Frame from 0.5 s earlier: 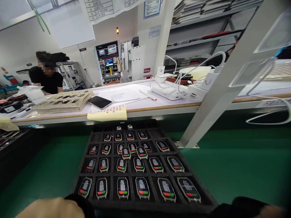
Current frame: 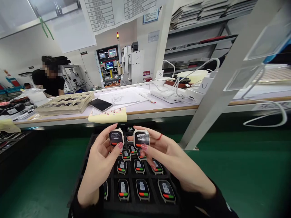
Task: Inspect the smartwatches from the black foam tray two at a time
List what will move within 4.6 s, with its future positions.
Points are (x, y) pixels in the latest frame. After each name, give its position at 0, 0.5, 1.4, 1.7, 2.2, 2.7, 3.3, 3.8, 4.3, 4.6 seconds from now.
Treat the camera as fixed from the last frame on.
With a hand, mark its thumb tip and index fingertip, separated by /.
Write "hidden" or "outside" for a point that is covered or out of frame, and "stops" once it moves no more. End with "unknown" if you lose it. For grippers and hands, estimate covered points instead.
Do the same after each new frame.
smartwatch with silver case: (116, 137) (125, 140) (119, 136) (123, 133) (128, 133) (129, 134) (128, 134) (126, 135) (110, 140) (115, 141)
smartwatch with silver case: (142, 138) (145, 137) (144, 136) (141, 134) (146, 132) (146, 133) (144, 133) (141, 134) (150, 138) (137, 139)
left hand: (122, 142)/(116, 124) (125, 141)/(125, 127) (128, 143)/(118, 123) (133, 137)/(121, 118) (137, 141)/(129, 120) (134, 137)/(130, 122) (134, 138)/(130, 121) (132, 136)/(128, 124) (115, 145)/(110, 129) (118, 145)/(116, 137)
right hand: (138, 143)/(133, 126) (138, 136)/(136, 132) (147, 126)/(136, 128) (149, 125)/(137, 126) (149, 133)/(139, 120) (147, 131)/(139, 125) (146, 135)/(138, 127) (141, 140)/(135, 127) (148, 144)/(144, 129) (134, 141)/(134, 137)

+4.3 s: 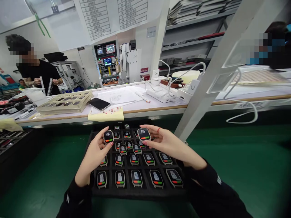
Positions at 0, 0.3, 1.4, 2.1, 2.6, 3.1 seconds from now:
smartwatch with silver case: (108, 136) (113, 137) (112, 142) hidden hidden hidden
smartwatch with silver case: (144, 134) (134, 135) (135, 140) hidden hidden hidden
smartwatch with silver case: (117, 127) (117, 127) (117, 126) (115, 133) (119, 130) (125, 129)
smartwatch with silver case: (127, 127) (127, 127) (124, 123) (126, 131) (135, 123) (141, 116)
left hand: (113, 140)/(108, 127) (116, 141)/(114, 134) (119, 127)/(118, 127) (119, 137)/(116, 126) (118, 131)/(118, 123) (123, 131)/(124, 126)
right hand: (141, 139)/(138, 127) (130, 137)/(131, 134) (121, 122)/(122, 121) (124, 133)/(125, 131) (136, 125)/(132, 123) (135, 128)/(132, 125)

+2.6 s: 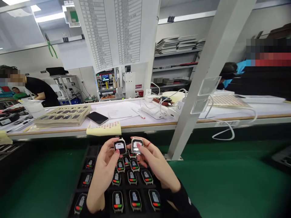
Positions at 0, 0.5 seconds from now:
left hand: (119, 147)/(118, 138) (123, 146)/(124, 141)

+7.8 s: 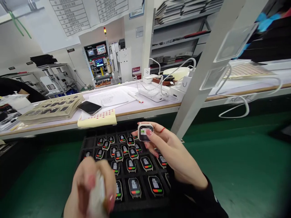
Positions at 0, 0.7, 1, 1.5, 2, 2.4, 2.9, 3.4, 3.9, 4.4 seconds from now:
smartwatch with silver case: (97, 195) (116, 142) (117, 142) (118, 142) (120, 143) (119, 142) (120, 143) (120, 143) (119, 144) (109, 150)
left hand: (104, 203)/(106, 172) (120, 146)/(114, 134) (120, 146)/(114, 134) (119, 143)/(115, 134) (121, 146)/(119, 134) (119, 145)/(118, 133) (123, 147)/(118, 134) (123, 147)/(118, 134) (122, 145)/(118, 137) (116, 156)/(108, 141)
right hand: (143, 127)/(138, 125) (143, 130)/(135, 124) (141, 135)/(135, 126) (140, 135)/(134, 125) (140, 136)/(135, 124) (140, 136)/(134, 124) (142, 131)/(136, 125) (140, 138)/(134, 126) (138, 139)/(133, 126) (146, 147)/(142, 124)

